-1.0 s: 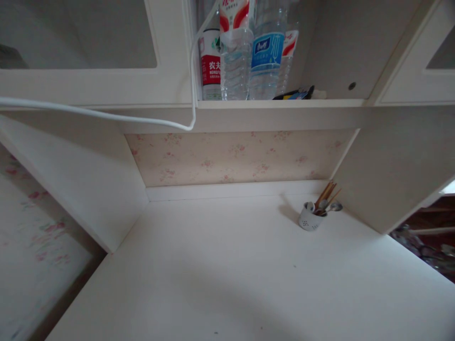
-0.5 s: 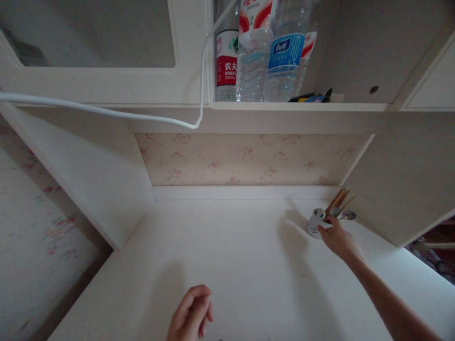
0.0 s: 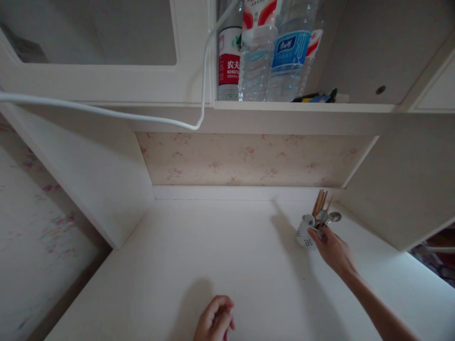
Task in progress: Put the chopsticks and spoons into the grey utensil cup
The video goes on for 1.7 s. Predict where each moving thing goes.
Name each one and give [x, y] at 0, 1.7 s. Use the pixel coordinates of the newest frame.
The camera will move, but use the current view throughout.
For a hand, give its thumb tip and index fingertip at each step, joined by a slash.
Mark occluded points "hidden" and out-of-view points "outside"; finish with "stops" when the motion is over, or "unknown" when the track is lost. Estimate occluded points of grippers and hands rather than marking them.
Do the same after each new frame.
grey perforated utensil cup: [307, 232] [250, 317]
right hand: [310, 230]/[314, 233] [255, 311]/[239, 289]

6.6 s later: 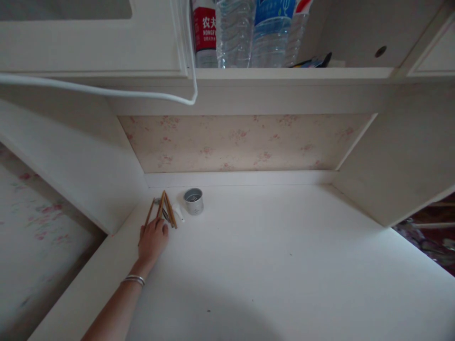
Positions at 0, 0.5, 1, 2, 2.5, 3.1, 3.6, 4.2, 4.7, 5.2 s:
left hand: [164, 226]/[166, 221] [176, 230]/[177, 224] [221, 250]/[224, 249] [224, 261]/[230, 260] [224, 260]/[232, 258] [225, 261]/[233, 260] [225, 262]/[233, 261] [225, 260]/[233, 260] [222, 257]/[227, 251] [222, 256]/[228, 259]

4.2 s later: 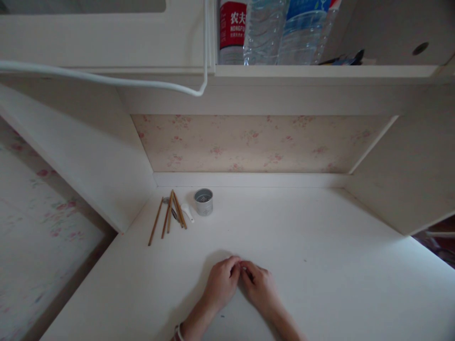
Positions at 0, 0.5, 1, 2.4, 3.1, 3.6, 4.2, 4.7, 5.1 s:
grey perforated utensil cup: [203, 202] [203, 202] [204, 201] [256, 256] stops
white ceramic spoon: [188, 212] [188, 212] [188, 212] [189, 216] [209, 244] [239, 291] stops
metal spoon: [173, 212] [173, 212] [173, 212] hidden [189, 217] [218, 241] [221, 244] stops
light wooden chopstick: hidden hidden hidden hidden hidden hidden hidden [227, 241] [215, 238]
dark wooden chopstick: hidden hidden hidden hidden [200, 222] [227, 250] [229, 255] stops
brown wooden chopstick: [156, 222] [156, 222] [156, 222] [159, 212] [182, 232] [207, 260] [211, 262] stops
bunch of wooden chopsticks: [179, 209] [179, 209] [179, 209] [176, 203] [194, 214] [221, 235] [223, 245] stops
left hand: [238, 264]/[246, 264] [235, 260]/[240, 254] [236, 259]/[241, 263] [187, 207]/[179, 202] [208, 236]/[203, 226] [234, 274]/[228, 257] [220, 266]/[220, 264] [216, 261]/[219, 260] [219, 240]/[216, 236]
right hand: [243, 270]/[236, 268] [236, 243]/[231, 244] [207, 209]/[207, 204] [283, 285]/[282, 270] [280, 288]/[277, 278] [279, 289]/[275, 280] [278, 287]/[274, 278] [251, 270]/[263, 246] [250, 272]/[262, 248]

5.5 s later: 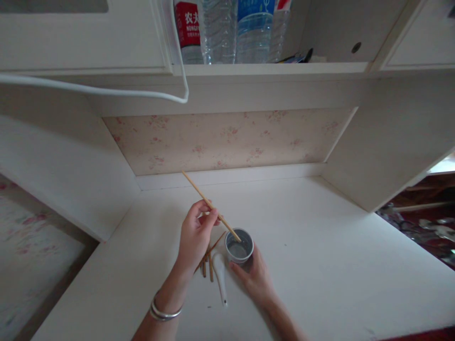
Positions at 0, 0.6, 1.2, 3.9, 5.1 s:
grey perforated utensil cup: [240, 247] [241, 248] [240, 248] [231, 259] [238, 253]
light wooden chopstick: [212, 207] [237, 224] [236, 226] [230, 224] [230, 224]
dark wooden chopstick: [211, 249] hidden hidden [231, 226] [239, 229]
left hand: [216, 210]/[212, 204] [237, 226]/[239, 228] [237, 226]/[239, 232] [244, 259]/[239, 239] [243, 268]/[232, 238]

